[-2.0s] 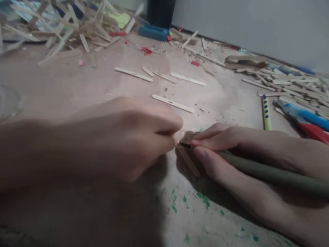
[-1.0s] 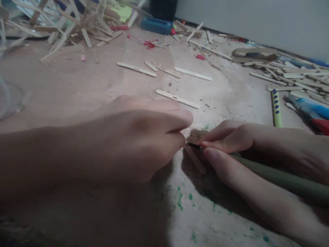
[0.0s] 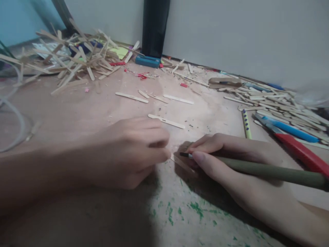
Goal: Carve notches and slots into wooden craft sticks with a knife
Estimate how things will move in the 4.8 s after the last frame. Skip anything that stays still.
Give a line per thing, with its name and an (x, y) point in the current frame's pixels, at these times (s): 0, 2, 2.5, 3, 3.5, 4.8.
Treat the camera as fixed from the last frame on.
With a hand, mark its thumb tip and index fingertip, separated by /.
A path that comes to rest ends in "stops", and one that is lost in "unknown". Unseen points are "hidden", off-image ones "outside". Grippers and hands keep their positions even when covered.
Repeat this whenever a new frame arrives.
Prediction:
olive-handled carving knife: (247, 167) hidden (240, 189) (233, 186) (234, 188) (249, 171)
wooden craft stick: (180, 163) (173, 171) (176, 176) (177, 178) stops
left hand: (154, 152)/(157, 168) (169, 184)/(186, 154) (169, 183)/(188, 154) (179, 200)/(192, 154) (178, 199)/(192, 153) (157, 153)/(162, 163)

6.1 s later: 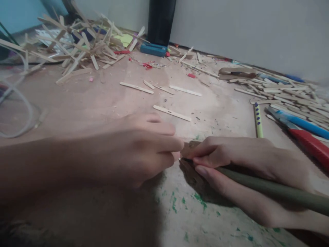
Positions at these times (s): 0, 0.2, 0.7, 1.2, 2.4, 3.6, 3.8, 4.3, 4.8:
olive-handled carving knife: (249, 182) (243, 184) (245, 184) (256, 181) (254, 188) (232, 177) (237, 174) (223, 154) (222, 145)
wooden craft stick: (183, 162) (182, 163) (183, 163) (186, 165) (184, 164) (179, 147) (178, 148) (175, 148) (173, 146)
left hand: (173, 158)/(155, 167) (173, 158)/(155, 165) (175, 157)/(161, 164) (178, 159)/(162, 165) (167, 165)/(162, 171) (168, 151)/(170, 150) (163, 146)/(173, 151) (178, 160)/(173, 140) (171, 165)/(180, 137)
right hand: (184, 196)/(199, 182) (193, 169)/(200, 188) (178, 207)/(194, 187) (200, 164)/(204, 185) (201, 170)/(209, 192) (188, 170)/(201, 181) (183, 181)/(193, 177) (174, 154)/(181, 155) (176, 145)/(181, 148)

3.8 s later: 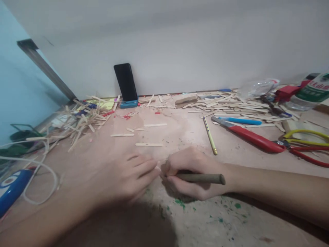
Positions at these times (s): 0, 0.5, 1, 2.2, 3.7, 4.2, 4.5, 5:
olive-handled carving knife: (193, 178) (187, 166) (185, 160) (185, 162) (187, 160) (185, 157) (183, 156) (183, 149)
wooden craft stick: (160, 172) (160, 172) (160, 171) (162, 174) (162, 174) (159, 169) (156, 164) (153, 154)
left hand: (149, 174)/(159, 175) (162, 181)/(158, 167) (161, 187)/(163, 162) (168, 195)/(167, 163) (166, 189)/(166, 162) (159, 184)/(163, 157) (148, 175)/(158, 155) (141, 160)/(149, 159)
right hand: (160, 194)/(171, 190) (154, 178)/(164, 176) (156, 171)/(164, 171) (161, 174)/(164, 175) (165, 171)/(173, 175) (162, 171)/(171, 173) (161, 169)/(167, 171) (157, 167)/(165, 169)

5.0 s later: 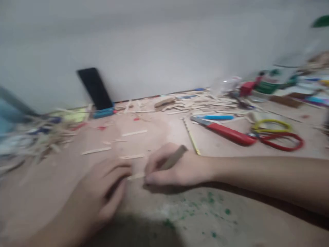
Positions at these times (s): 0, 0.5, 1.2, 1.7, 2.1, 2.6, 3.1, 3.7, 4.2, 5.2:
olive-handled carving knife: (167, 165) (170, 167) (168, 168) (167, 168) (171, 166) (168, 166) (166, 169) (167, 174) (172, 168) (166, 166)
wooden craft stick: (137, 176) (147, 186) (148, 186) (144, 187) (147, 186) (144, 186) (141, 192) (157, 196) (158, 194) (152, 196)
left hand: (123, 188)/(133, 183) (127, 191)/(136, 199) (130, 192)/(140, 199) (133, 192)/(139, 197) (135, 192)/(143, 191) (129, 189)/(141, 191) (116, 188)/(132, 186) (137, 200)/(135, 207) (139, 198)/(139, 202) (126, 193)/(135, 199)
right hand: (141, 194)/(150, 194) (142, 183)/(153, 187) unknown

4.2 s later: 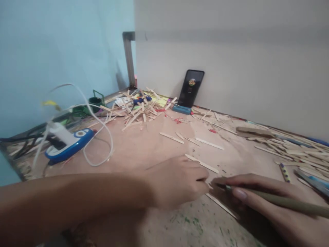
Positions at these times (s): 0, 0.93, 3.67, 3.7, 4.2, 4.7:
olive-handled carving knife: (270, 198) (273, 193) (282, 182) (283, 183) (293, 179) (270, 178)
wooden craft stick: (220, 204) (223, 202) (199, 193) (199, 193) (201, 191) (204, 194)
left hand: (194, 189)/(194, 193) (199, 179)/(198, 189) (202, 188)/(209, 178) (202, 190)/(210, 179) (201, 205)/(213, 174) (207, 214)/(211, 175)
right hand: (217, 191)/(211, 189) (231, 182)/(221, 190) (253, 167)/(240, 159) (254, 168)/(241, 160) (266, 169)/(268, 174) (252, 177)/(240, 165)

